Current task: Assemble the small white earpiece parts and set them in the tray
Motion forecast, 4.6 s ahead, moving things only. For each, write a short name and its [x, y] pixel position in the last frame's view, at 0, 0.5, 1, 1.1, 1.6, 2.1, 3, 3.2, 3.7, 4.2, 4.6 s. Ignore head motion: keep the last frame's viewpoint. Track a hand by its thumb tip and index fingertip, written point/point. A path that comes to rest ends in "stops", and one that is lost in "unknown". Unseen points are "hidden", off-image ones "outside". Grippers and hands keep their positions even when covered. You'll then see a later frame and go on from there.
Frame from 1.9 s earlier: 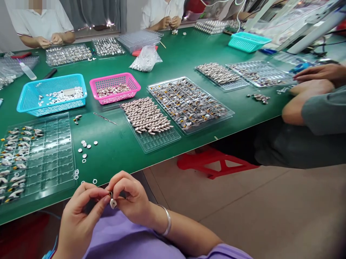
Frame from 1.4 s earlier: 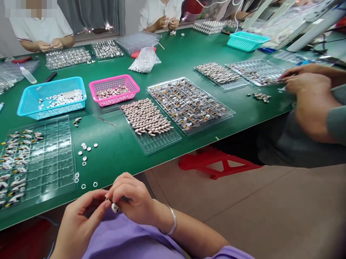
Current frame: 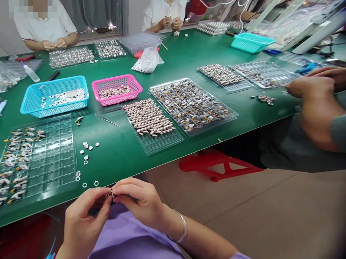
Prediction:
white earpiece with flex cable: [112, 194] [112, 200] [111, 201] [111, 200] [111, 202] [111, 204] [112, 205] [112, 203] [111, 204] [110, 206] [110, 208]
left hand: [109, 200]/[111, 193] [111, 203]/[112, 204] [111, 204]/[113, 226] [111, 203]/[112, 226] [110, 207]/[112, 226] [110, 208]/[110, 230] [107, 208]/[105, 233] [107, 206]/[104, 233] [108, 206]/[106, 231] [109, 208]/[108, 232] [110, 210]/[111, 232]
right hand: [117, 197]/[111, 196] [119, 199]/[114, 203] [121, 201]/[113, 205] [121, 201]/[112, 206] [120, 204]/[112, 207] [120, 206]/[112, 209] [115, 214]/[115, 203] [114, 211]/[114, 201] [112, 214]/[112, 206] [113, 212]/[110, 210] [117, 208]/[109, 213]

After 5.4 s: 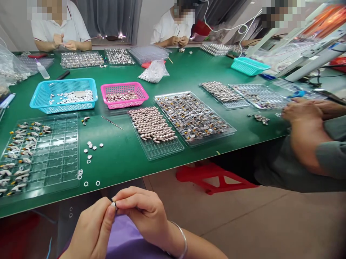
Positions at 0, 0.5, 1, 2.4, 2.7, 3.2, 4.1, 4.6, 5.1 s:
white earpiece with flex cable: [114, 206] [115, 208] [115, 210] [121, 224] [119, 226] [119, 213] [116, 210] stops
left hand: [113, 208]/[115, 226] [113, 212]/[117, 226] [114, 214]/[115, 230] [122, 220]/[119, 246] [124, 220]/[121, 244] [122, 206]/[121, 230] [114, 209]/[117, 227] [115, 211]/[115, 233] [114, 214]/[115, 235]
right hand: [119, 206]/[113, 210] [121, 208]/[116, 215] [122, 210]/[118, 218] [121, 237]/[121, 220] [118, 238]/[122, 222] [123, 220]/[120, 206] [120, 216]/[114, 204] [122, 216]/[115, 206] [122, 214]/[116, 207]

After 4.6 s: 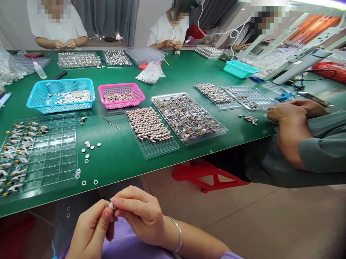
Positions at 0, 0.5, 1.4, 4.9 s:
right hand: [119, 213]/[113, 202] [120, 210]/[113, 204] [120, 208]/[113, 202] [117, 211]/[110, 215]

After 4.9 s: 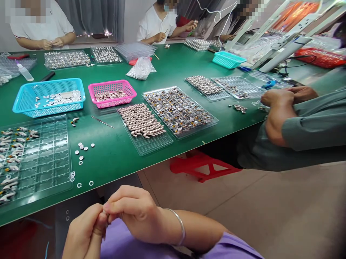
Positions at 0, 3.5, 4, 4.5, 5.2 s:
white earpiece with flex cable: [105, 212] hidden hidden [110, 201] [113, 204]

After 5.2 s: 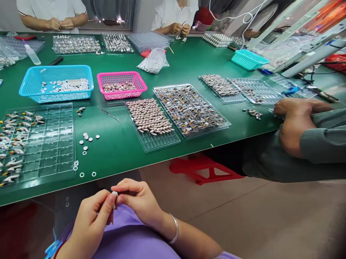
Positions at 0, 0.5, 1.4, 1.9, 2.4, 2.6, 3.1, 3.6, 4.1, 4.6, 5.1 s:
white earpiece with flex cable: [115, 196] [115, 197] [114, 197] [114, 200] [114, 202] [114, 202] [113, 204] [114, 206] [120, 217] [120, 222] [116, 207]
left hand: [116, 196]/[113, 216] [115, 197]/[113, 217] [115, 199]/[113, 219] [116, 202]/[114, 222] [114, 203]/[113, 224] [113, 204]/[113, 224] [113, 205]/[111, 226] [116, 206]/[120, 224] [114, 220]/[116, 240] [110, 225]/[119, 243] [110, 208]/[118, 209]
right hand: [114, 202]/[113, 190] [116, 204]/[115, 193] [114, 205]/[115, 194] [114, 204]/[111, 196] [116, 205]/[110, 198] [115, 205]/[109, 199] [118, 203]/[107, 203] [124, 204]/[109, 202] [121, 227]/[120, 210] [123, 232]/[121, 214] [116, 215]/[116, 206]

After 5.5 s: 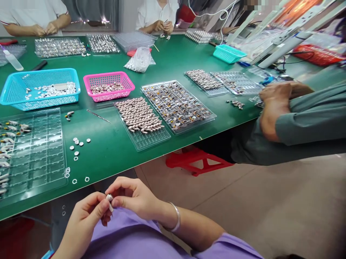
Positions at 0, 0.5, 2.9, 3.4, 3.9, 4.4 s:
white earpiece with flex cable: [110, 201] [113, 199] hidden [17, 167] hidden hidden
small pale earpiece shell: hidden hidden [139, 128] [137, 133] [127, 169] [58, 163]
left hand: [109, 199]/[109, 214] [109, 208]/[110, 203] unknown
right hand: [110, 207]/[107, 196] [114, 208]/[110, 194] [143, 128]/[140, 128] [138, 135]/[137, 138] [130, 168]/[128, 171] [48, 170]/[48, 165]

